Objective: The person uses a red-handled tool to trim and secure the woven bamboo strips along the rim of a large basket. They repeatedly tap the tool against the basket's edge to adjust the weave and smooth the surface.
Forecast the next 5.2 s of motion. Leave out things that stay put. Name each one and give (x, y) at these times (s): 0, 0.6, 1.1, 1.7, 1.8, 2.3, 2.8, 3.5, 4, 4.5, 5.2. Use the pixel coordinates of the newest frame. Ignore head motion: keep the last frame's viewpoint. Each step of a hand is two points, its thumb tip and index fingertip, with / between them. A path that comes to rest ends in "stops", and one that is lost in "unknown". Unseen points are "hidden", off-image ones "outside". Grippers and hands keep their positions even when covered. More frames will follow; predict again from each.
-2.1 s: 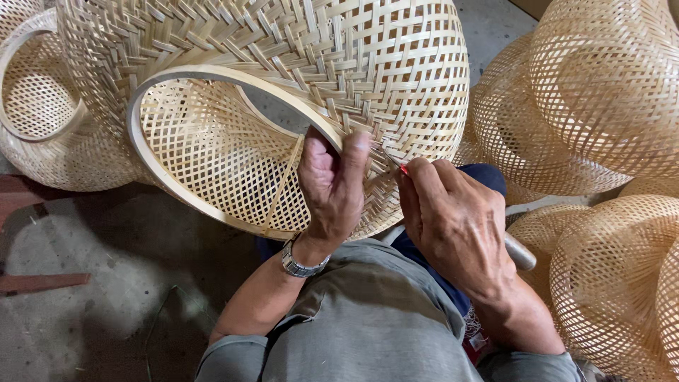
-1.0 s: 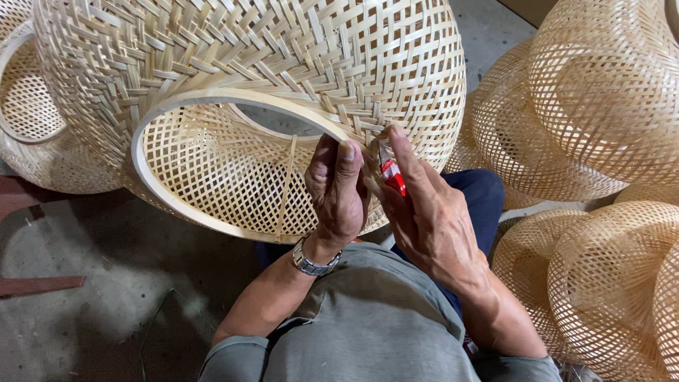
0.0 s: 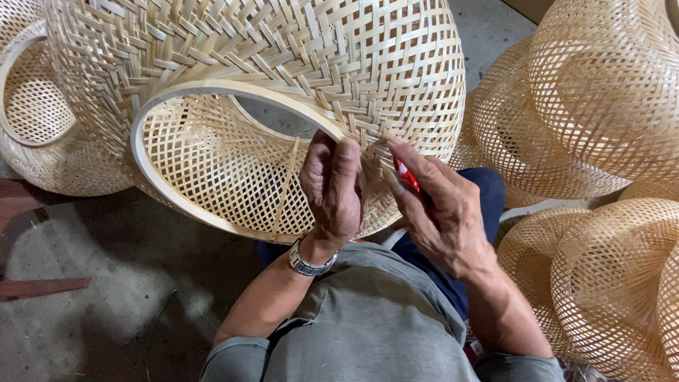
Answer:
large woven bamboo basket: (257, 93) (268, 94) (272, 95) (271, 95) (271, 94) (274, 94) (278, 95) (276, 89) (270, 90) stops
red-handled knife: (405, 174) (416, 172) (423, 153) (409, 168) (404, 169) (442, 155) (483, 139) (438, 175) (432, 171) (431, 173) (464, 155)
left hand: (345, 143)/(360, 151) (366, 143)/(364, 137) (366, 144)/(365, 136) (363, 147)/(362, 134) (364, 146)/(361, 133) (364, 146)/(361, 139) (390, 161)/(361, 125) (379, 170)/(360, 138) (380, 172)/(364, 146) stops
right hand: (391, 184)/(394, 138) (409, 195)/(410, 125) (426, 174)/(390, 140) (409, 194)/(396, 123) (410, 191)/(390, 125) (406, 192)/(383, 152) (463, 147)/(499, 99) (418, 195)/(456, 132) (425, 192)/(449, 124) (424, 194)/(440, 122) (446, 164)/(471, 117)

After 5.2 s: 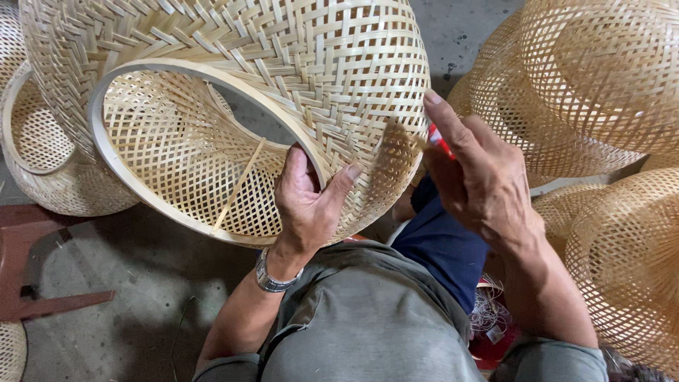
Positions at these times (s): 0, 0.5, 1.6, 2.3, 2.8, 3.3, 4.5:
large woven bamboo basket: (228, 90) (223, 90) (220, 91) (235, 91) (233, 89) (233, 92) (254, 106)
red-handled knife: (438, 138) (417, 148) (406, 148) (454, 123) (484, 108) (410, 142) (405, 149)
left hand: (356, 167)/(333, 134) (355, 167)/(333, 137) (357, 169)/(335, 141) (350, 171)/(335, 147) (347, 167)/(330, 144) (345, 172)/(331, 146) (325, 187)/(318, 144)
right hand: (424, 149)/(436, 97) (410, 165)/(424, 97) (410, 167)/(399, 112) (417, 143)/(408, 115) (471, 95)/(487, 55) (400, 159)/(392, 110) (387, 186)/(379, 130)

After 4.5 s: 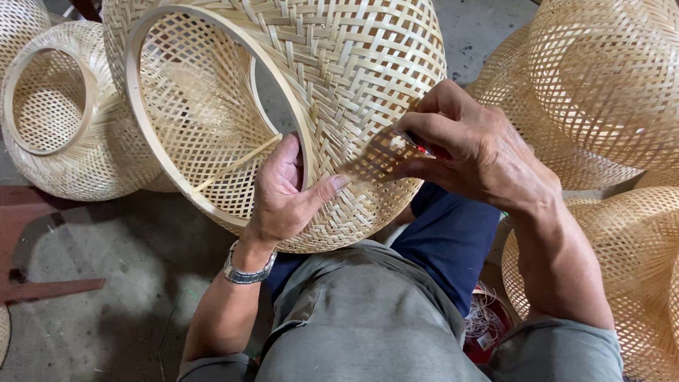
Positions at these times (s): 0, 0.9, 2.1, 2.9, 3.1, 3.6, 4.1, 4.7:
large woven bamboo basket: (276, 93) (285, 94) (225, 84) (229, 83) stops
red-handled knife: (420, 145) (465, 141) (401, 155) (393, 146) stops
left hand: (339, 178)/(335, 135) (307, 116)/(303, 142) (335, 91)/(344, 103) (347, 104)/(347, 106) (348, 100)/(350, 110) (349, 105)/(343, 103) (351, 103)/(345, 105) (347, 108)/(347, 105)
right hand: (400, 181)/(397, 125) (420, 162)/(457, 81) (398, 163)/(401, 137) (391, 172)/(406, 155) (393, 158)/(404, 155) stops

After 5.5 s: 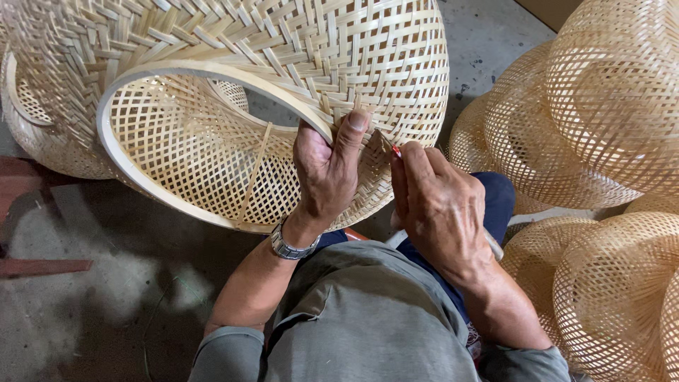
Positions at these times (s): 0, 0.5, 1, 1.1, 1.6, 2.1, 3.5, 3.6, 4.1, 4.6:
left hand: (359, 118)/(352, 118) (362, 126)/(357, 114) (358, 123)/(355, 110) (358, 125)/(351, 109) (361, 131)/(357, 123) (364, 130)/(359, 114) (354, 132)/(346, 127) (353, 136)/(345, 124) (361, 134)/(349, 120) (361, 138)/(350, 122)
right hand: (391, 164)/(407, 169) (395, 177)/(415, 173) (394, 173)/(412, 168) (396, 172)/(411, 167) (397, 175)/(411, 174) (396, 170)/(415, 171) (396, 168)/(411, 168) (396, 171)/(411, 171) (385, 196)/(416, 170) (394, 182)/(419, 168)

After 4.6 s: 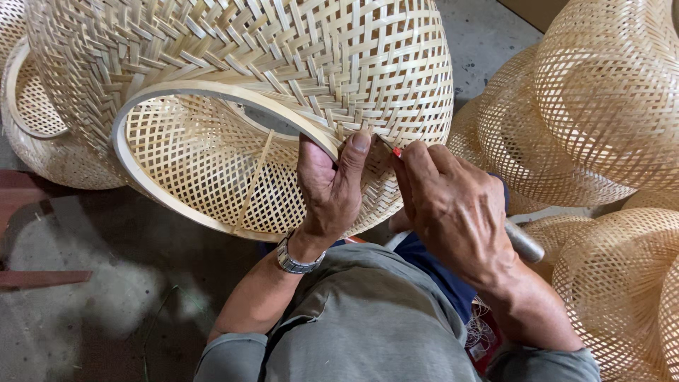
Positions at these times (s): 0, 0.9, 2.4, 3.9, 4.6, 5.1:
large woven bamboo basket: (241, 90) (247, 89) (232, 85) (232, 83) (246, 88) (233, 77)
red-handled knife: (398, 153) (398, 159) (450, 145) (401, 151) (456, 211) (437, 184)
left hand: (361, 143)/(349, 127) (352, 137)/(348, 131) (354, 128)/(335, 101) (351, 118)/(346, 100) (321, 100)/(311, 98) (326, 72)/(307, 34)
right hand: (394, 184)/(418, 170) (393, 187)/(419, 175) (405, 149)/(436, 96) (385, 170)/(375, 122) (454, 131)/(468, 96) (424, 149)/(425, 121)

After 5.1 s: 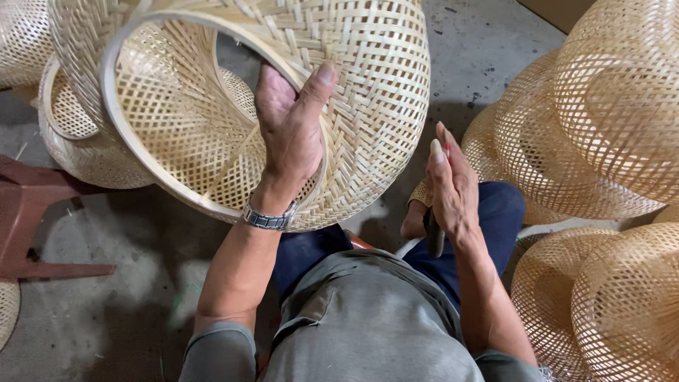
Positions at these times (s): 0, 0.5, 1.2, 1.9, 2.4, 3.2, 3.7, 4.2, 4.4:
red-handled knife: (440, 186) (410, 173) (405, 167) (401, 164) (387, 155) (391, 163) (386, 150) stops
left hand: (326, 72)/(311, 37) (321, 95)/(312, 72) (326, 104)/(309, 77) (336, 110)/(290, 61) (353, 120)/(326, 95) (337, 119)/(320, 95) (350, 124)/(337, 105) (352, 125)/(334, 100) (352, 123)/(337, 105)
right hand: (427, 151)/(430, 123) (375, 172)/(384, 136) (365, 164)/(383, 138) (404, 177)/(407, 147) (384, 172)/(397, 142) (386, 176)/(399, 152) (385, 168)/(395, 145) stops

